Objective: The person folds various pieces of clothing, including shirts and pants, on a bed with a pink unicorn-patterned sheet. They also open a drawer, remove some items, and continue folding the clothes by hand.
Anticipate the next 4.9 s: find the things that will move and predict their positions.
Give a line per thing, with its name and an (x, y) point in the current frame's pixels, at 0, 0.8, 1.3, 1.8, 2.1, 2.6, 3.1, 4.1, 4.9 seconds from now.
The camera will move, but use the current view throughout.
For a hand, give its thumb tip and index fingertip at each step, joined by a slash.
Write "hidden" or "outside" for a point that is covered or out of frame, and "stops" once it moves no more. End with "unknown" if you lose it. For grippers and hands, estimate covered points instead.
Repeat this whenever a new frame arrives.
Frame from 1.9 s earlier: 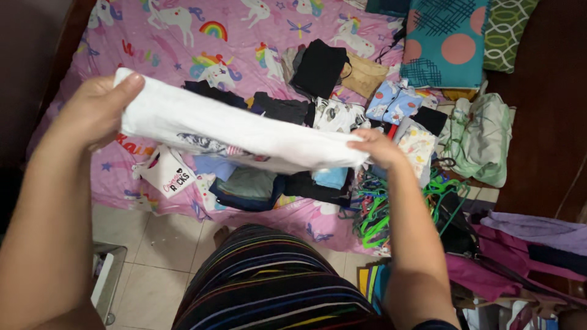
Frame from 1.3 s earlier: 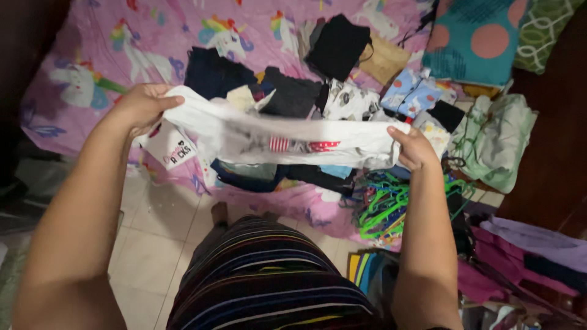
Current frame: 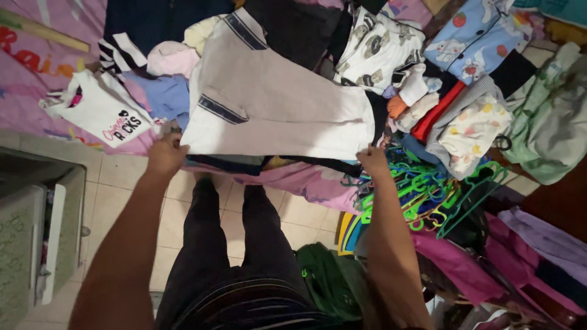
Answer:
white printed T-shirt: (275, 108) (267, 142) (275, 158) (279, 170) (271, 162) (269, 155) (260, 152) (245, 158) (234, 156)
left hand: (188, 147)/(180, 138) (207, 75)/(200, 60) (202, 107)/(203, 97) (197, 162)/(205, 155) (204, 154)/(198, 143) (294, 185)/(302, 155) (288, 184)/(296, 153) (282, 155)/(286, 149) (227, 142)/(237, 141)
right hand: (357, 153)/(361, 156) (352, 119)/(359, 113) (381, 143)/(383, 141) (347, 179)/(347, 172) (363, 151)/(375, 147) (352, 145)/(357, 141) (343, 154)/(349, 150) (311, 159)/(321, 149) (283, 154)/(285, 141)

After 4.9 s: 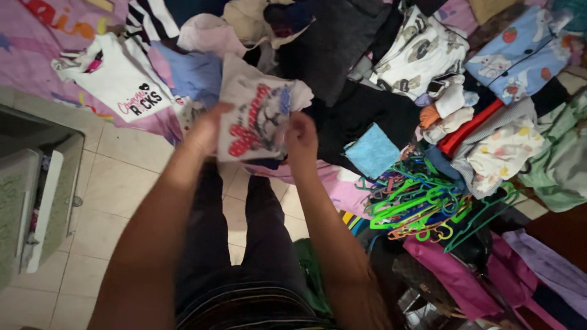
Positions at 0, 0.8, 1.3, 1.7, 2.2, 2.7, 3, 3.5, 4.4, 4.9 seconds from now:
white printed T-shirt: (257, 112) (226, 113) (141, 89) (154, 66) hidden hidden hidden hidden hidden hidden
periwinkle blue tank top: (193, 75) (193, 75) (193, 75) (229, 77) (204, 47) (202, 62) (226, 47) outside outside outside
left hand: (230, 107)/(241, 108) (212, 120)/(222, 121) (118, 107)/(130, 94) (135, 94)/(119, 92) (178, 122)/(171, 112) (209, 45)/(222, 30) (223, 20)/outside outside outside outside
right hand: (289, 130)/(293, 116) (229, 166)/(231, 147) (225, 191)/(223, 176) (255, 106)/(253, 91) (247, 81)/(236, 67) (258, 107)/(261, 90) (250, 36)/outside outside outside outside

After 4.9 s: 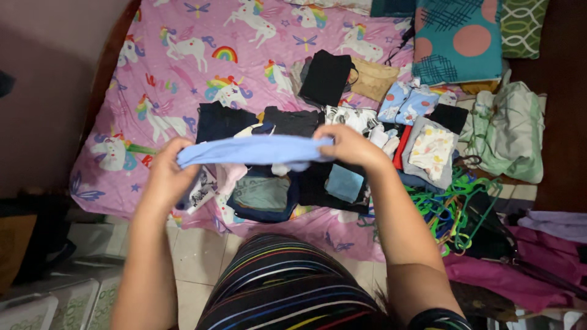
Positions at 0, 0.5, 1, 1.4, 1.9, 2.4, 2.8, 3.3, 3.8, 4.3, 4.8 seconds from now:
periwinkle blue tank top: (255, 150) (254, 180) (264, 122) (263, 101) (277, 119) (275, 114) (286, 156) (341, 205) (355, 209) (344, 199) (318, 201)
left hand: (200, 164)/(197, 154) (238, 171)/(236, 154) (192, 127)/(191, 117) (176, 98)/(168, 89) (187, 134)/(188, 128) (210, 103)/(208, 97) (272, 162)/(271, 147) (292, 227)/(292, 220) (262, 242)/(259, 241) (243, 225)/(241, 219) (232, 203)/(228, 207)
right hand: (316, 150)/(312, 142) (275, 146)/(269, 139) (329, 87)/(338, 84) (355, 51)/(353, 46) (369, 51)/(369, 48) (350, 65)/(359, 48) (302, 110)/(300, 109) (388, 171)/(384, 168) (433, 177)/(429, 173) (435, 170)/(432, 165) (396, 186)/(392, 185)

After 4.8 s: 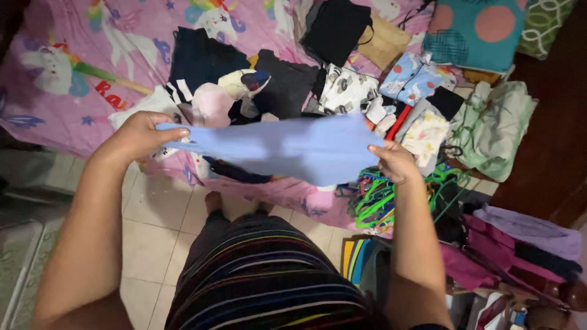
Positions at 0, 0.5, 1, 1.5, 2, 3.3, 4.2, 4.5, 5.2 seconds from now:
periwinkle blue tank top: (289, 148) (294, 144) (289, 147) (275, 182) (266, 195) (265, 213) (263, 220) (262, 222) (247, 221)
left hand: (184, 134)/(179, 137) (200, 150)/(192, 148) (200, 127)/(198, 125) (192, 215)/(196, 209) (218, 215)/(217, 205) (253, 187)/(241, 173) (225, 223)/(232, 215) (214, 210)/(217, 201) (236, 225)/(241, 219)
right hand: (373, 145)/(369, 144) (383, 153)/(377, 150) (374, 152)/(369, 149) (334, 216)/(335, 217) (328, 218)/(330, 208) (301, 198)/(298, 188) (333, 228)/(337, 219) (325, 225)/(334, 220) (264, 230)/(267, 214)

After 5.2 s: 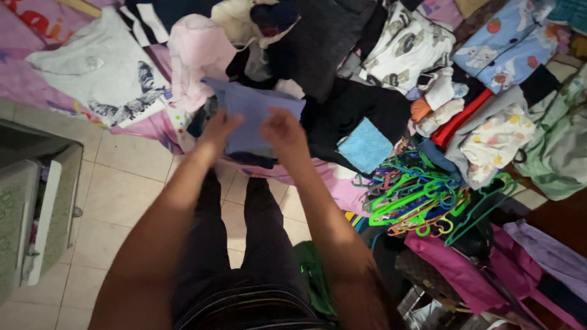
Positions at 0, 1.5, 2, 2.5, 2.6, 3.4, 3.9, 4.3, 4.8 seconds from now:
periwinkle blue tank top: (254, 116) (90, 61) outside stops
pale pink bra top: (197, 57) (197, 57) (209, 49) (132, 75) (108, 42) hidden (87, 74) outside hidden
left hand: (235, 118)/(241, 111) (124, 91)/(117, 86) (167, 139)/(169, 126) (191, 89)/(196, 76) (181, 75)/(186, 63) (140, 19)/(138, 9) (152, 1)/outside outside outside
right hand: (270, 130)/(276, 111) (256, 119)/(254, 107) (250, 55)/(244, 47) (208, 156)/(204, 146) (214, 123)/(212, 112) outside outside outside outside

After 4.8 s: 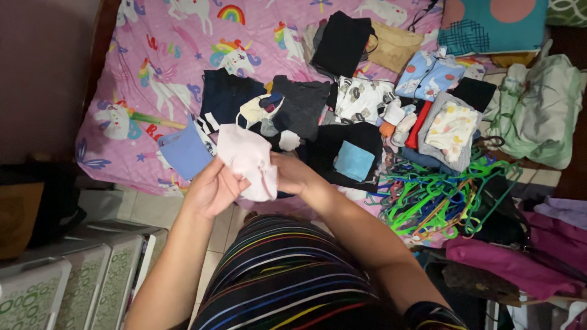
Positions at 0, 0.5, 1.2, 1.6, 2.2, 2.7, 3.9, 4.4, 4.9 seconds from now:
pale pink bra top: (248, 160) (254, 151) (248, 168) (237, 115) (234, 101) (233, 105) (252, 138) (245, 141) (241, 135)
left hand: (219, 153)/(240, 145) (203, 169)/(205, 167) (161, 146)/(173, 157) (172, 136)/(160, 132) (142, 99)/(147, 99) (155, 107)/(144, 93) (208, 109)/(242, 112) (226, 125)/(240, 117) (223, 136)/(210, 108)
right hand: (262, 156)/(245, 152) (295, 163)/(290, 156) (308, 118)/(307, 121) (302, 111)/(303, 102) (305, 75)/(316, 72) (308, 77)/(314, 64) (250, 102)/(249, 98) (298, 90)/(256, 130) (267, 129)/(265, 113)

